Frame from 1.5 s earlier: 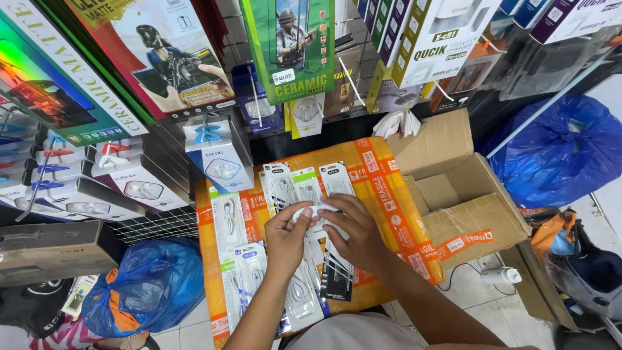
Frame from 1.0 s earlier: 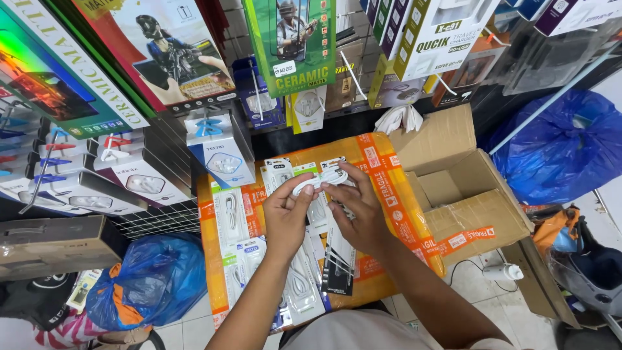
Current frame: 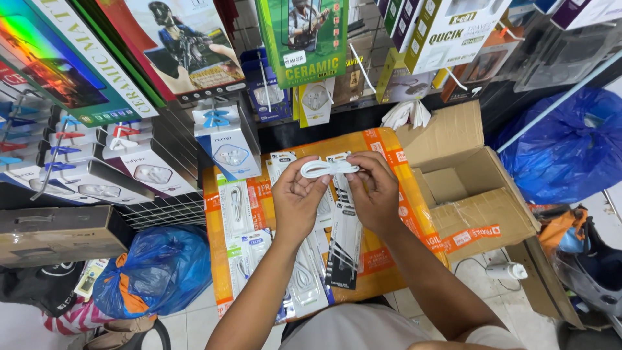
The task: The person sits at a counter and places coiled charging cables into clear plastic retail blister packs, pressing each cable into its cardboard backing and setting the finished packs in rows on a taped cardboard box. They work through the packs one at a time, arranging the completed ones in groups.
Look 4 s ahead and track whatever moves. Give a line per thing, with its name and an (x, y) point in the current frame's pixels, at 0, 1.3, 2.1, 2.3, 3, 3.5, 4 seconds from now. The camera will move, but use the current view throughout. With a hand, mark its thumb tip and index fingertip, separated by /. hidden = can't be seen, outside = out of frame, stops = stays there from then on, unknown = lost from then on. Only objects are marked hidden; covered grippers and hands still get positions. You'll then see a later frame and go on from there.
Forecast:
coiled white cable with clear blister: (328, 168) (322, 165) (323, 163) (326, 163) (326, 173) (345, 198) (362, 209)
black-and-white Infinix backing card: (345, 245) (345, 245) (345, 245) (345, 245) (345, 245) (345, 245) (345, 224)
left hand: (327, 178)/(318, 157) (321, 174)/(312, 154) (320, 172)/(312, 153) (324, 172)/(316, 155) (326, 176)/(313, 166) (345, 204)/(337, 205) (349, 231)/(337, 221)
right hand: (348, 175)/(348, 161) (343, 171)/(341, 157) (342, 169)/(341, 155) (342, 169)/(342, 156) (351, 188)/(355, 166) (353, 203)/(346, 198) (368, 208)/(363, 211)

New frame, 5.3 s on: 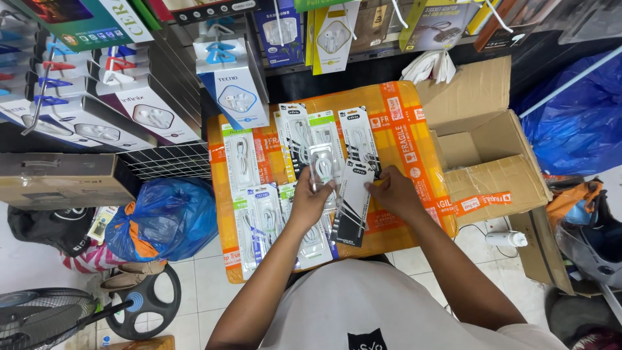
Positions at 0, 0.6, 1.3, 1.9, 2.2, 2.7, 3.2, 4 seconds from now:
coiled white cable with clear blister: (324, 170) (319, 173) (326, 179) (344, 169) (355, 172) (359, 172) (374, 182) (385, 150)
black-and-white Infinix backing card: (354, 204) (364, 206) (324, 175) (316, 177) (308, 187) (308, 196) (313, 205) (304, 176)
left hand: (333, 183)/(326, 169) (325, 182)/(328, 173) (330, 191)/(321, 174) (335, 199)/(322, 165) (306, 194)/(296, 153) (305, 201)/(307, 165) (310, 212)/(323, 175) (302, 184)/(298, 163)
right hand: (366, 187)/(383, 180) (372, 192)/(367, 186) (325, 194)/(334, 173) (353, 171)/(345, 160) (361, 181)/(348, 168) (372, 180)/(364, 174) (383, 185)/(367, 172) (391, 156)/(388, 140)

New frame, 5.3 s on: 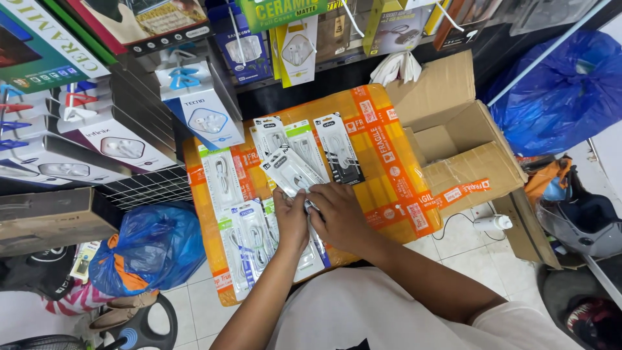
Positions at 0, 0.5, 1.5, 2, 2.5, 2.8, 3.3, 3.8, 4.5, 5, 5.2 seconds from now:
coiled white cable with clear blister: (303, 189) (304, 185) (312, 194) (327, 214) (319, 216) stops
black-and-white Infinix backing card: (296, 181) (296, 178) (313, 192) (336, 216) (327, 223) (334, 254) stops
black-and-white Infinix pack card: (339, 149) (339, 149) (339, 149) (339, 149) (339, 149) (339, 149) (333, 146) (325, 149) (323, 171) (312, 203) (289, 191)
coiled white cable with clear blister: (339, 151) (339, 151) (339, 151) (339, 151) (339, 151) (339, 151) (337, 149) (332, 151) (332, 154) (352, 131) (342, 138)
left hand: (302, 191)/(293, 183) (300, 189)/(291, 181) (316, 200)/(306, 182) (297, 228)/(293, 210) (302, 234)/(296, 214) (303, 232)/(296, 213) (317, 223)/(311, 207) (331, 208)/(302, 176) (340, 222)/(322, 187) (319, 246)/(310, 210) (298, 224)/(287, 200)
right hand: (313, 212)/(309, 197) (320, 204)/(313, 197) (325, 205)/(326, 187) (344, 226)/(351, 206) (334, 233)/(349, 226) (335, 216)/(356, 216) (337, 166)/(350, 144) (336, 176)/(344, 142) (333, 176)/(340, 145) (357, 145)/(360, 122) (361, 145)/(343, 128)

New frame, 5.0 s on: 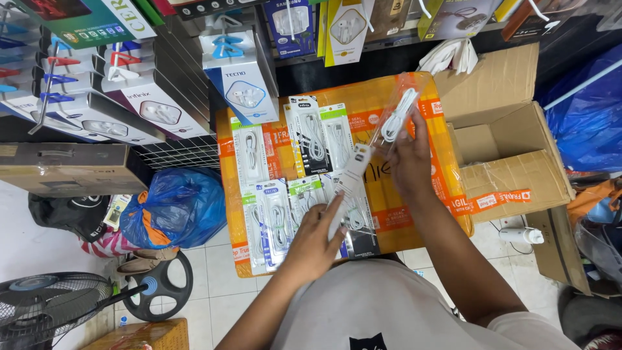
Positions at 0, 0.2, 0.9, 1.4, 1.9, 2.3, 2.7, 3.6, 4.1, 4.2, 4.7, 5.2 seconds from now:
black-and-white Infinix pack card: (349, 187) (325, 170) (330, 171) (331, 175) (331, 177) (331, 177) (336, 176) (326, 168) (332, 172) (334, 172) (373, 176) (392, 195)
coiled white cable with clear blister: (398, 115) (387, 121) (341, 175) (346, 184) (346, 188) (354, 167) (359, 163) (345, 178) (344, 183) (345, 183) (377, 184) (393, 196)
left hand: (344, 230)/(339, 193) (324, 205)/(317, 179) (334, 202)/(326, 175) (337, 203)/(328, 183) (335, 202)/(326, 180) (333, 202)/(326, 180) (337, 200)/(330, 179) (337, 198)/(326, 176) (341, 201)/(331, 179) (342, 203)/(332, 180) (361, 209)/(344, 184) (342, 209)/(344, 192)
right hand: (400, 131)/(407, 106) (406, 132)/(388, 111) (350, 184)/(352, 167) (340, 192)/(348, 182) (346, 199)/(344, 189) (355, 178)/(358, 171) (356, 174)/(365, 145) (341, 187)/(349, 186) (347, 183)/(353, 182) (346, 184)/(352, 179) (381, 180)/(388, 161) (395, 201)/(408, 181)

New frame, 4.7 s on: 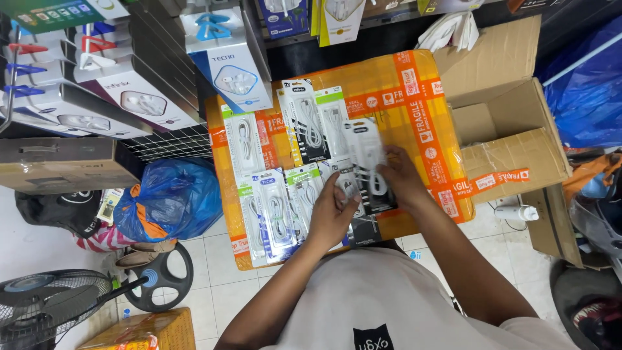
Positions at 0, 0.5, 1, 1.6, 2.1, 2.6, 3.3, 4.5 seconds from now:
black-and-white Infinix pack card: (368, 163) (388, 182) (383, 190) stops
coiled white cable with clear blister: (373, 172) (390, 183) (389, 193) stops
green-and-white pack card: (333, 118) (333, 118) (333, 118) (311, 118) (308, 115) (302, 128) (331, 156) (347, 168)
long white cable coil with clear blister: (334, 123) (334, 123) (334, 123) (321, 123) (325, 117) (331, 128) (333, 165) (409, 111)
left hand: (358, 199)/(339, 174) (338, 200)/(340, 182) (335, 206)/(335, 190) (318, 224)/(319, 209) (306, 232)/(308, 214) (310, 221)/(311, 202) (336, 188)/(337, 167) (340, 208)/(334, 182)
right hand: (377, 168)/(383, 148) (391, 189)/(405, 167) (390, 167)/(401, 144) (322, 132)/(339, 114) (330, 117)/(339, 106) (342, 130)/(355, 107) (340, 183)/(345, 162) (415, 117)/(402, 91)

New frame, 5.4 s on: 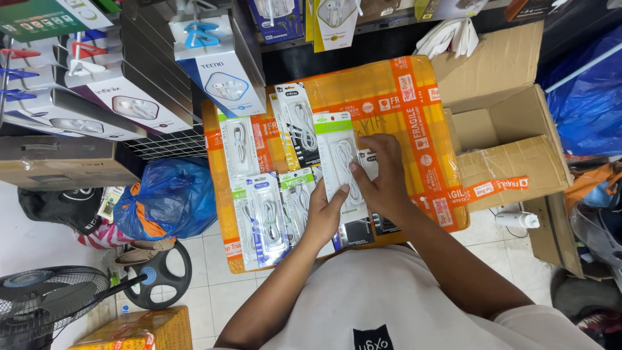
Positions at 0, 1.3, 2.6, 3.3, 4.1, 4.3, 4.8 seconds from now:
green-and-white pack card: (339, 160) (340, 165) (325, 157) (336, 157) (366, 194) (367, 192) (363, 190)
long white cable coil with clear blister: (345, 168) (359, 170) (336, 172) (351, 167) (368, 198) (369, 196) (365, 194)
left hand: (345, 188)/(347, 174) (343, 191)/(346, 177) (329, 176)/(332, 165) (347, 184)/(345, 168) (326, 192)/(317, 178) (325, 196)/(319, 182) (311, 187)/(307, 172)
right hand: (355, 163)/(368, 140) (374, 156)/(369, 139) (346, 203)/(345, 191) (358, 172)/(365, 159) (374, 197)/(383, 192) (372, 194)/(381, 190) (377, 187)/(387, 177)

